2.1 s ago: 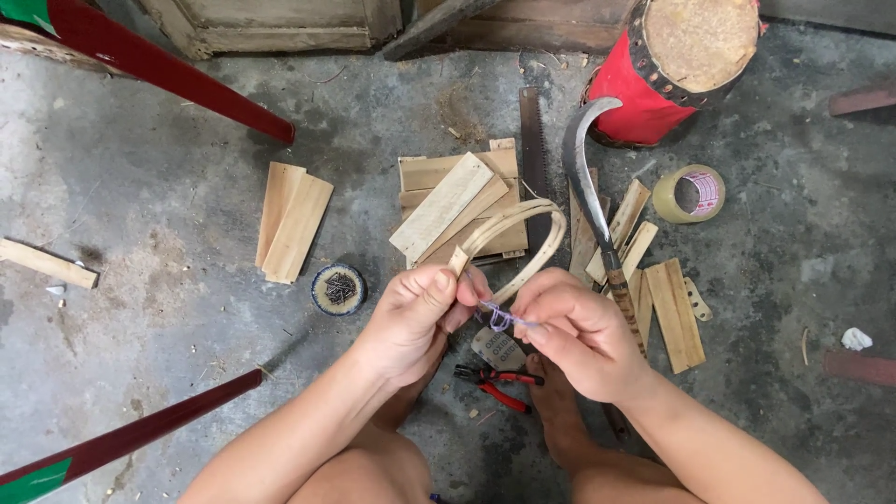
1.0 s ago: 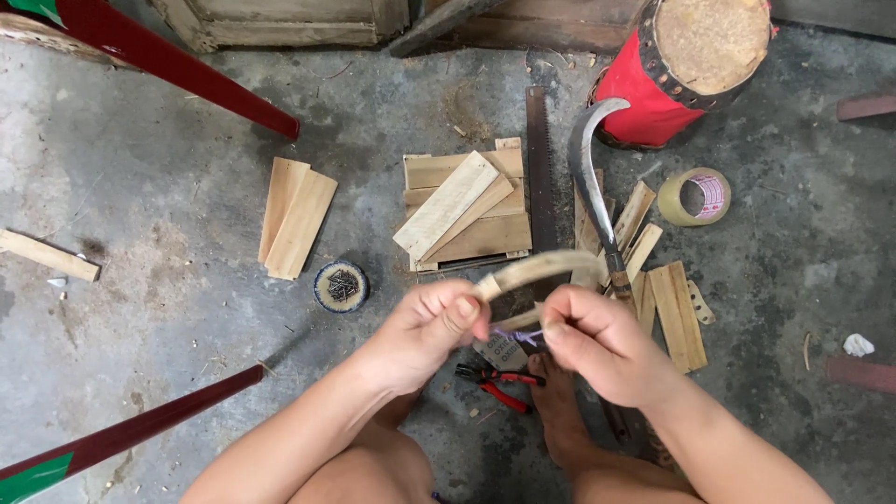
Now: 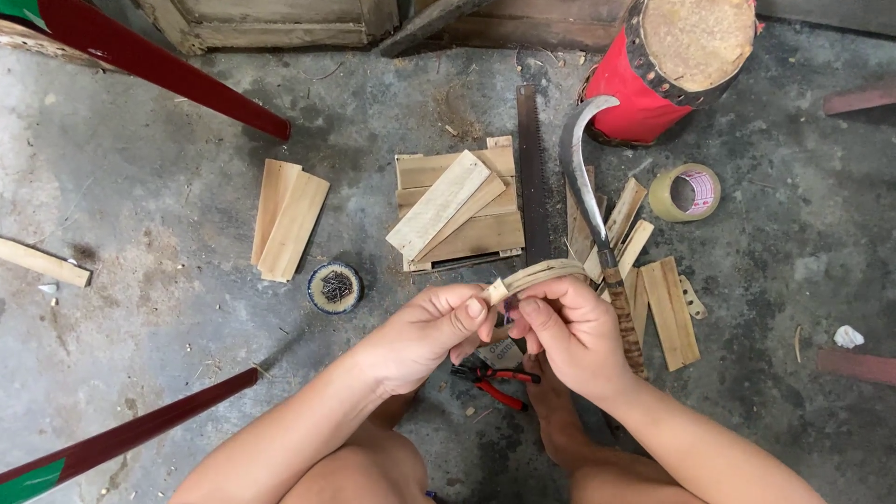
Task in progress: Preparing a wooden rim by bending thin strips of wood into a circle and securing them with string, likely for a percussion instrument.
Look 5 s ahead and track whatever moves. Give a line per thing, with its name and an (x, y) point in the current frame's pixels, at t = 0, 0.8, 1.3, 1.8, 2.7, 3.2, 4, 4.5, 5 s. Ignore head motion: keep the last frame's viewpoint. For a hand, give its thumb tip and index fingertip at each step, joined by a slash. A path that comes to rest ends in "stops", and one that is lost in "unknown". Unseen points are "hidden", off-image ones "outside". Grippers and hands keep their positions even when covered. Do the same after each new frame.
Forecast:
bent wooden strip hoop: (532, 291) (528, 296) (479, 270) (522, 278) (528, 293) (511, 276) (491, 258) (491, 253) (486, 272)
purple string: (510, 314) (567, 310) (617, 306) hidden hidden hidden hidden hidden hidden
left hand: (482, 299)/(487, 338) (476, 341)/(474, 354) (442, 266)/(449, 293) (502, 306)/(509, 331) (506, 317)/(507, 310) (501, 306)/(503, 295) (490, 336)/(506, 327) (517, 324)/(516, 334) (458, 262)/(458, 273)
right hand: (526, 303)/(520, 305) (563, 387)/(593, 384) (653, 330)/(644, 341) (518, 293)/(516, 312) (513, 295)/(508, 289) (504, 308)/(492, 306) (528, 299)/(515, 286) (501, 279)/(500, 292) (528, 263)/(511, 265)

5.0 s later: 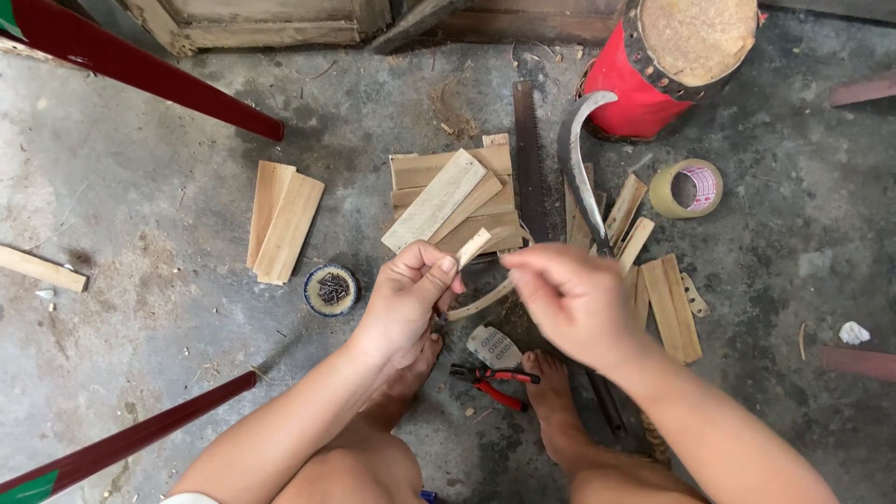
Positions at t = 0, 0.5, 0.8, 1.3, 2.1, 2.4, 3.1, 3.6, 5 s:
bent wooden strip hoop: (483, 270) (476, 261) (465, 242) (456, 237) (471, 268) (484, 289) (470, 269) (469, 277) (468, 270)
purple string: hidden (470, 283) (473, 289) (469, 295) (497, 282) (487, 262) (469, 283) (498, 305) (473, 284)
left hand: (454, 260)/(455, 272) (443, 255)/(446, 264) (435, 252)/(440, 258) (430, 257)/(436, 263) (499, 321)/(505, 320) (491, 309)/(499, 313) (444, 264)/(451, 264) (481, 311)/(480, 325) (447, 270)/(454, 266)
right hand: (525, 261)/(508, 263) (490, 310)/(479, 318) (501, 327)/(486, 339) (504, 332)/(491, 335) (506, 248)/(493, 252) (504, 254)/(481, 260) (487, 307)/(474, 312) (507, 284)/(500, 282) (489, 300)/(480, 300)

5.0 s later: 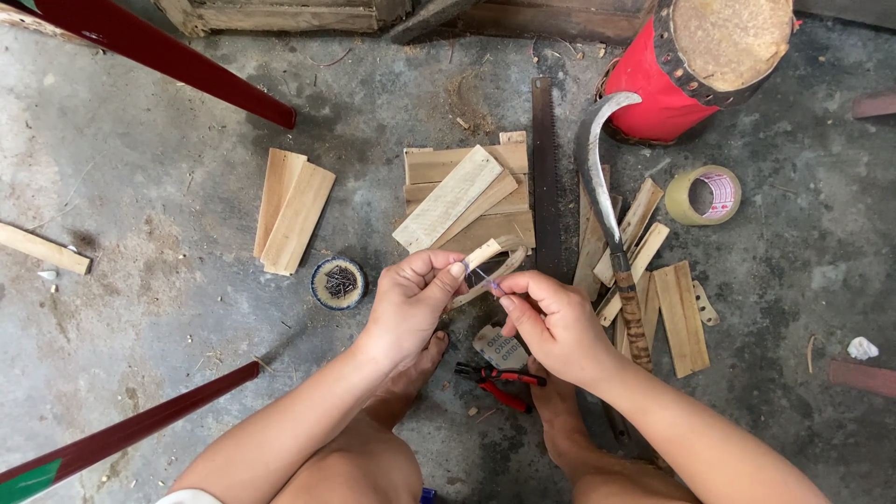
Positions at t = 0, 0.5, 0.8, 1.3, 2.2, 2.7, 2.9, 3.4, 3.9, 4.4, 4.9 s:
bent wooden strip hoop: (483, 267) (464, 256) (476, 259) (497, 268) (488, 262) (473, 256) (479, 261) (483, 272) (481, 270) (484, 281) (460, 275)
purple string: (489, 281) (502, 296) (512, 291) (497, 272) (483, 281) (492, 273) (495, 267) (498, 275) (495, 288) (495, 289) (521, 293)
left hand: (463, 267)/(469, 263) (488, 288)/(495, 288) (500, 303)/(507, 308) (483, 283)/(491, 274) (479, 269)/(481, 260) (485, 282)/(487, 279) (485, 284)/(487, 280) (482, 278)/(484, 275) (490, 284)/(487, 288) (495, 310)/(479, 268) (497, 312)/(497, 291)
right hand: (504, 299)/(495, 298) (530, 296)/(505, 298) (529, 265)/(512, 271) (537, 252)/(519, 242) (496, 303)/(491, 300) (500, 298)/(504, 312) (507, 280)/(506, 299) (508, 286)/(500, 274) (504, 287)/(498, 281) (504, 289)/(499, 277) (505, 288)/(501, 289)

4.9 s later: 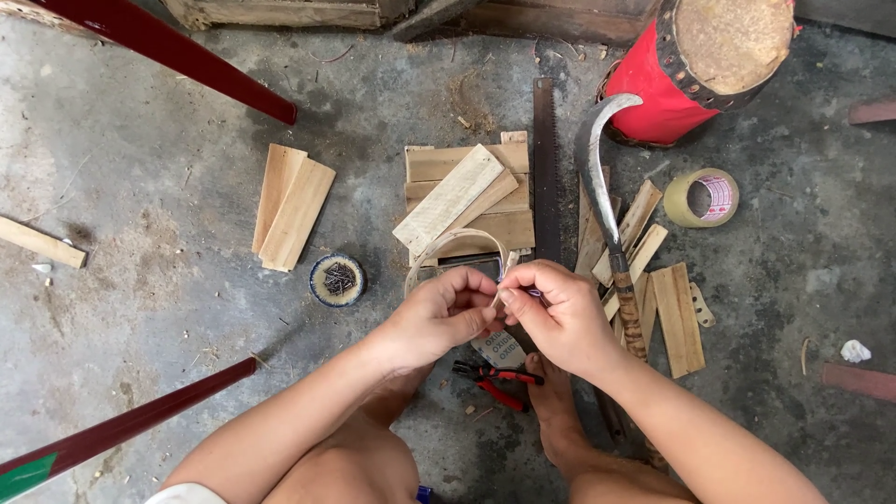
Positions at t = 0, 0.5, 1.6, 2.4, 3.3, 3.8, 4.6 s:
purple string: (521, 293) (512, 298) (503, 293) (505, 289) (499, 289) (494, 282) (500, 294)
left hand: (497, 311)/(496, 290) (497, 305)/(495, 299) (498, 291)/(493, 302) (503, 294)/(500, 288) (496, 284)/(493, 299) stops

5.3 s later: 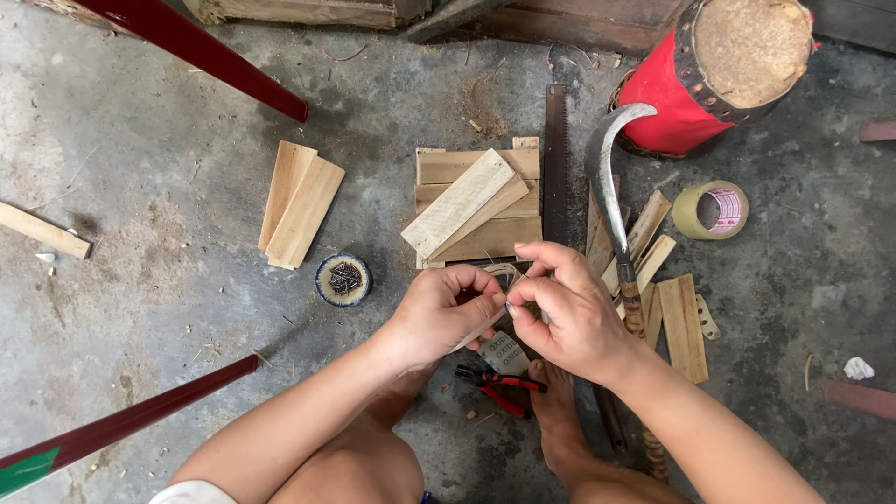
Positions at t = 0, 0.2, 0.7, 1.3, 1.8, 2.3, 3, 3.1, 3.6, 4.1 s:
bent wooden strip hoop: (479, 301) (479, 308) (480, 317) (482, 314) (486, 307) (481, 310) (482, 315) (482, 319) (474, 335) (476, 324)

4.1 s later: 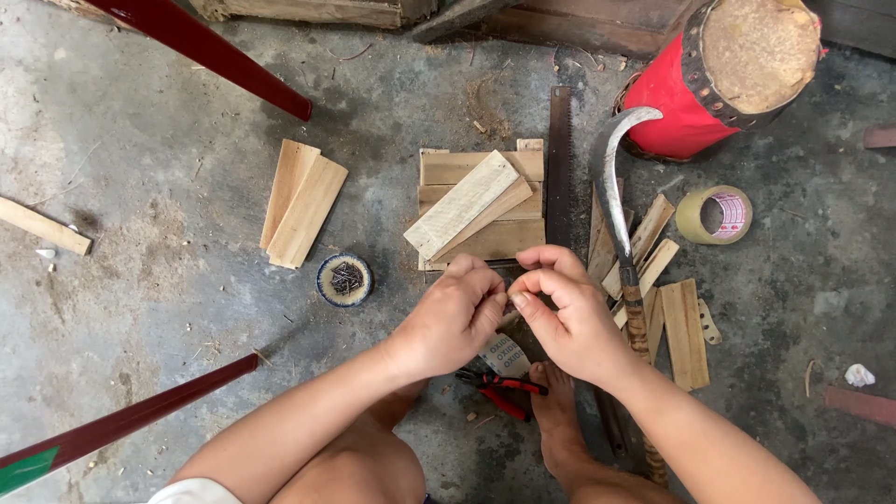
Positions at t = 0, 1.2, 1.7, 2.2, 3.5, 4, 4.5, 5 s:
left hand: (500, 295)/(500, 302) (496, 299)/(502, 313) (506, 294)/(504, 299) (504, 295)/(502, 305) (508, 299)/(507, 311) (496, 282)/(503, 300) (494, 278)/(499, 293) (505, 284)/(511, 273)
right hand: (518, 296)/(515, 301) (510, 297)/(513, 297) (525, 298)/(524, 303) (518, 311)/(518, 313) (518, 298)/(516, 299) (530, 299)/(527, 307) (530, 303)/(529, 312) (536, 301)/(534, 304)

